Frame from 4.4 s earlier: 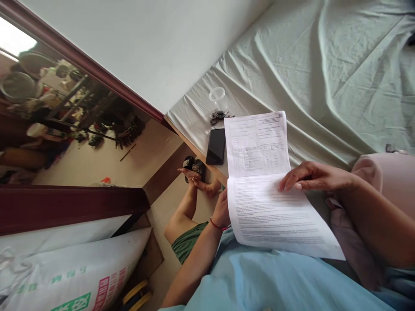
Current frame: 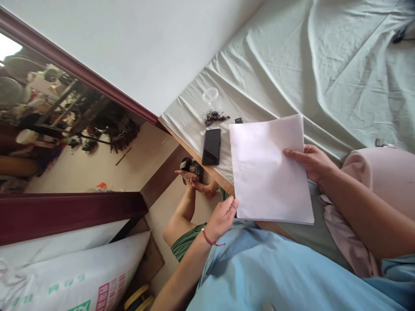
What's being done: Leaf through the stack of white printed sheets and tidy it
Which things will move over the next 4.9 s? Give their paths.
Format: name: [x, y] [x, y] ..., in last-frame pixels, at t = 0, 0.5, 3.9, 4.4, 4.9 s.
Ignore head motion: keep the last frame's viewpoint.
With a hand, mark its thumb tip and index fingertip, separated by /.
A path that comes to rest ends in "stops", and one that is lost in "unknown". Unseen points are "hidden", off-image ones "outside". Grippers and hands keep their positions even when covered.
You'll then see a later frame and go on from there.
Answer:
stack of white printed sheets: [270, 171] [271, 172] [285, 179] [283, 183] [268, 175]
left hand: [241, 200]/[235, 212] [240, 162]/[239, 154] [250, 161]/[247, 164] [248, 163]/[247, 168] [229, 169]/[235, 173]
right hand: [285, 151]/[280, 153] [284, 155]/[280, 156] [246, 134]/[241, 139] [249, 137]/[240, 135] unknown

